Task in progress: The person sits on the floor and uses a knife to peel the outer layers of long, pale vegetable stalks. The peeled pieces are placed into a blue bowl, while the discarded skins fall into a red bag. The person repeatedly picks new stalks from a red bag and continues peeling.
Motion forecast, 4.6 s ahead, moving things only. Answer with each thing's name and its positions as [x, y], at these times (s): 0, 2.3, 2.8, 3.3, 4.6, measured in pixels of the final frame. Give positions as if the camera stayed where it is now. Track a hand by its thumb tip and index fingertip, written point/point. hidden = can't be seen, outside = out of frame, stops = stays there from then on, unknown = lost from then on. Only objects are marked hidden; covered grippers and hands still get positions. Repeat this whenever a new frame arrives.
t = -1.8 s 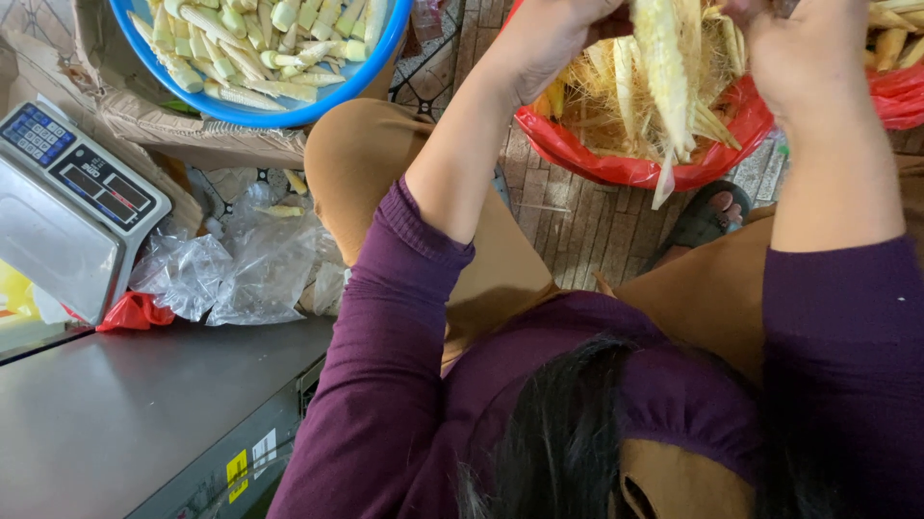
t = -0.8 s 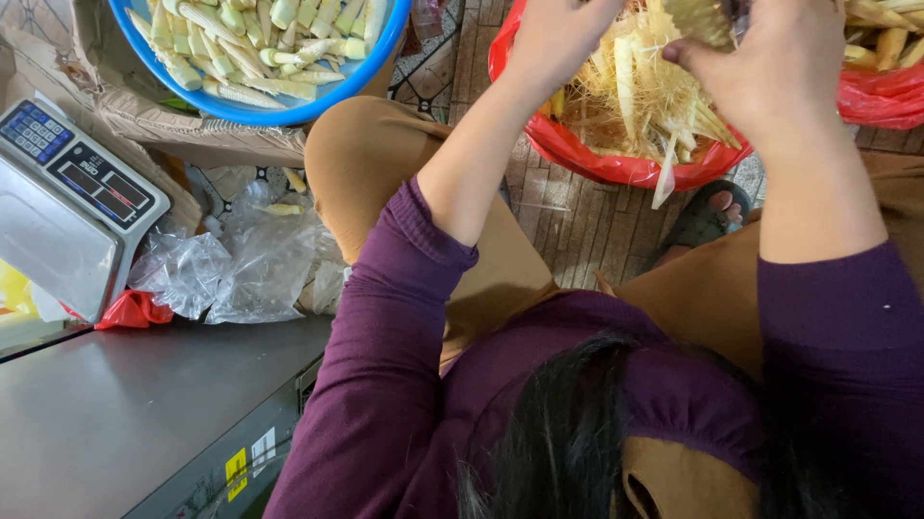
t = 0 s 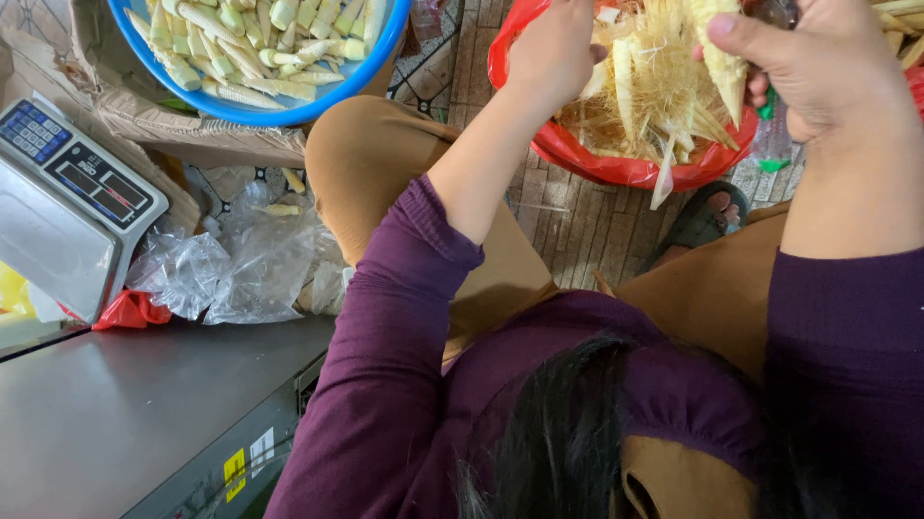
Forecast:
peeled baby corn cob: [722, 50] [665, 62] [682, 28] outside hidden
left hand: [596, 45]/[590, 3] outside unknown
right hand: [712, 28]/[738, 10] [720, 3]/[719, 29] [771, 2]/[801, 8] outside [710, 30]/outside

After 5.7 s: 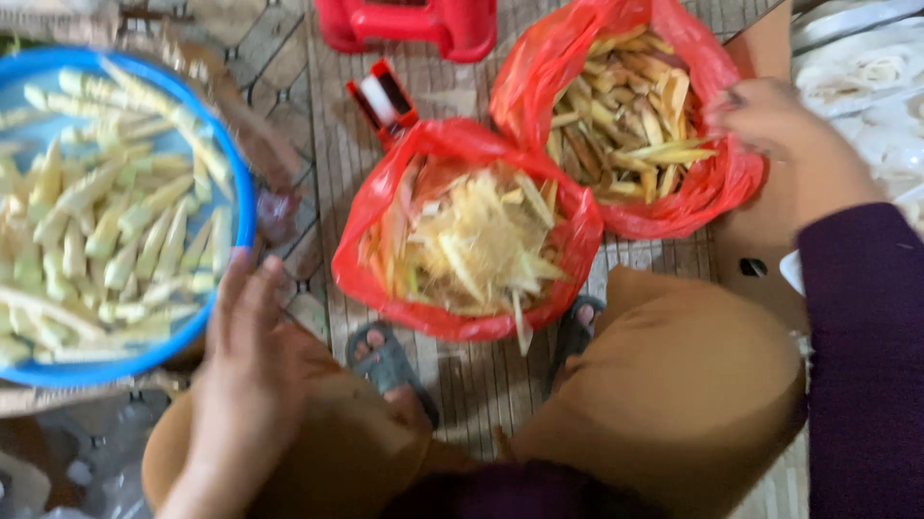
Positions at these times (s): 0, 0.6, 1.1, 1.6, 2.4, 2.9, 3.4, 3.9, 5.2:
utility knife with clear and green handle: hidden [671, 90] [728, 116] [536, 326] hidden hidden hidden [504, 326] [506, 310]
baby corn ear in yellow-green husk: hidden hidden [645, 64] [467, 333] [435, 300] [437, 306] [449, 309] [441, 300] [437, 270]
left hand: [298, 338]/[277, 266] [387, 313]/[373, 243] [387, 312]/[369, 254] [404, 261]/[470, 268] [455, 313]/[437, 285] [471, 300]/[445, 262] [480, 293]/[449, 273] [469, 309]/[449, 267] [428, 260]/[426, 230]
right hand: [718, 124]/[708, 116] [615, 63]/[606, 40] [657, 96]/[674, 83] [471, 348]/[445, 304] [471, 310]/[459, 255] [470, 320]/[464, 266] [477, 300]/[480, 281] [483, 304]/[473, 256] [441, 275]/[447, 259]

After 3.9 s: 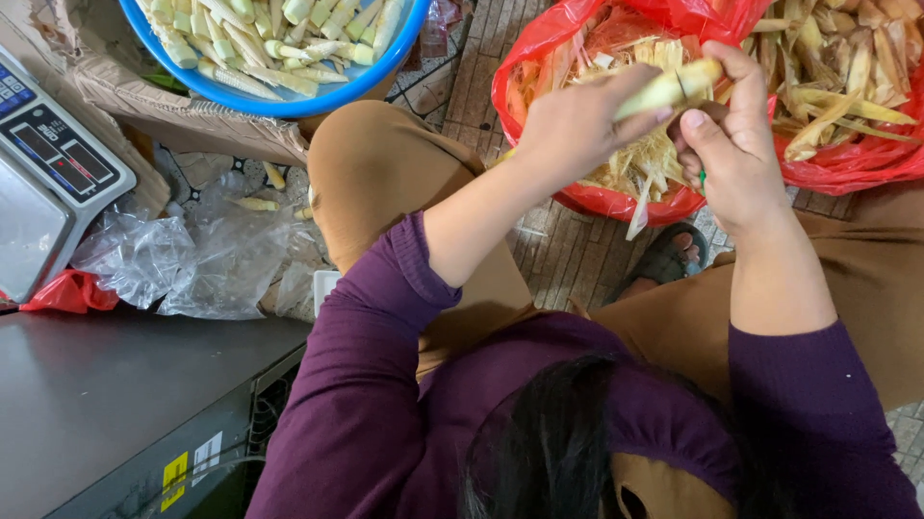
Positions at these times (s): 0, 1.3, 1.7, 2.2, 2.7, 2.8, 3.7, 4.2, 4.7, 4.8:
utility knife with clear and green handle: [693, 144] [680, 149] [686, 129] [730, 147] hidden hidden hidden hidden hidden hidden
baby corn ear in yellow-green husk: [635, 104] [627, 87] [618, 102] [592, 93] [633, 51] [646, 60] [646, 76] stops
left hand: [668, 115]/[649, 80] [634, 64]/[625, 49] [651, 72]/[650, 62] [611, 42]/[623, 54] [643, 53]/[646, 57] [649, 63]/[639, 87] [661, 82]/[659, 46] [664, 74]/[662, 53] [668, 80]/[665, 36] [669, 86]/[670, 40]
right hand: [684, 114]/[704, 56] [632, 90]/[647, 75] [662, 83]/[671, 84] [743, 55]/[751, 55] [693, 73]/[711, 10] [684, 78]/[693, 21] [684, 73]/[736, 16] [688, 70]/[742, 14] [700, 68]/[744, 17] [705, 66]/[755, 12]

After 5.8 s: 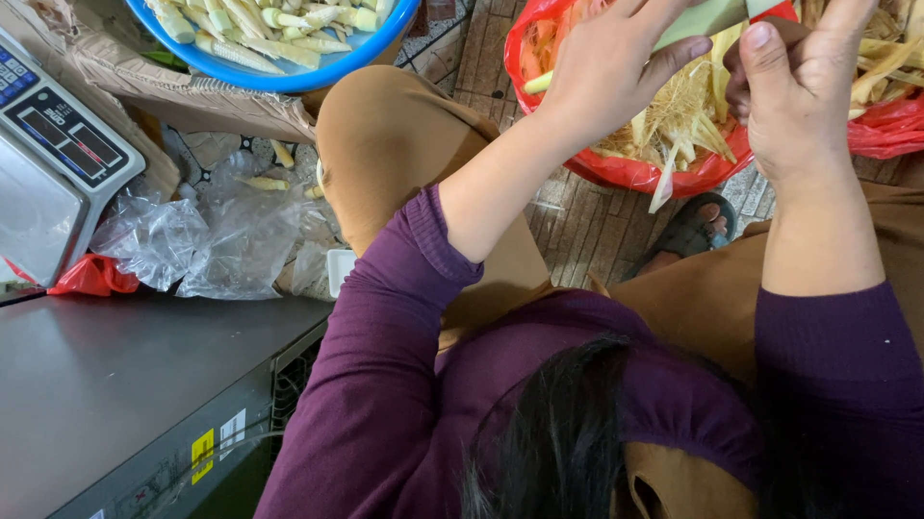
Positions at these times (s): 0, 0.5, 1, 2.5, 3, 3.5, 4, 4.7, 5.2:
utility knife with clear and green handle: hidden hidden hidden [735, 124] [721, 125] [730, 168] [737, 67] [736, 80] [750, 66]
baby corn ear in yellow-green husk: [676, 29] [675, 26] [674, 26] [673, 55] [674, 41] [655, 7] [670, 38] [675, 27] [653, 9]
left hand: [701, 42]/outside [694, 31]/[693, 12] [694, 34]/[679, 11] [692, 21]/outside [679, 3]/[665, 15] outside outside outside outside
right hand: [750, 22]/outside [746, 30]/outside [746, 31]/outside [726, 35]/outside [705, 45]/outside [726, 51]/[713, 33] [681, 41]/[693, 46] [715, 35]/[719, 39] [666, 30]/[686, 8]

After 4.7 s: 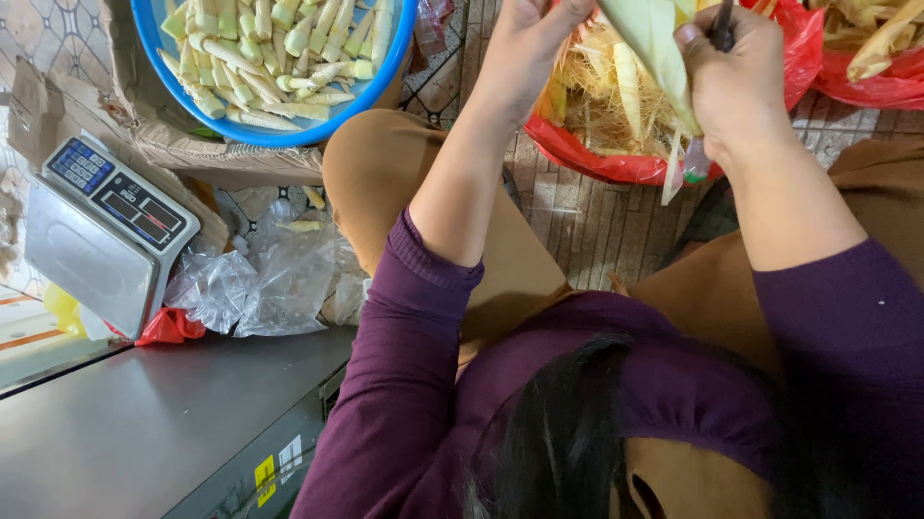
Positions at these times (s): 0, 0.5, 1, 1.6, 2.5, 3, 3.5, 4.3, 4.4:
utility knife with clear and green handle: [715, 65] [732, 46] [748, 30] [681, 54] [679, 116] [656, 85] [715, 32] [714, 40] [709, 55]
baby corn ear in yellow-green husk: [635, 29] [610, 16] [579, 21] [603, 28] [600, 23] [597, 19] [596, 32] [632, 30] [635, 35]
right hand: [685, 25]/[689, 29] [631, 32]/[645, 8] [714, 25]/[716, 21] [623, 41]/[623, 32] [644, 44]/[608, 10] [643, 49]/[614, 18] [655, 31]/[655, 9] [669, 14]/[672, 15] [651, 23]/[659, 4]

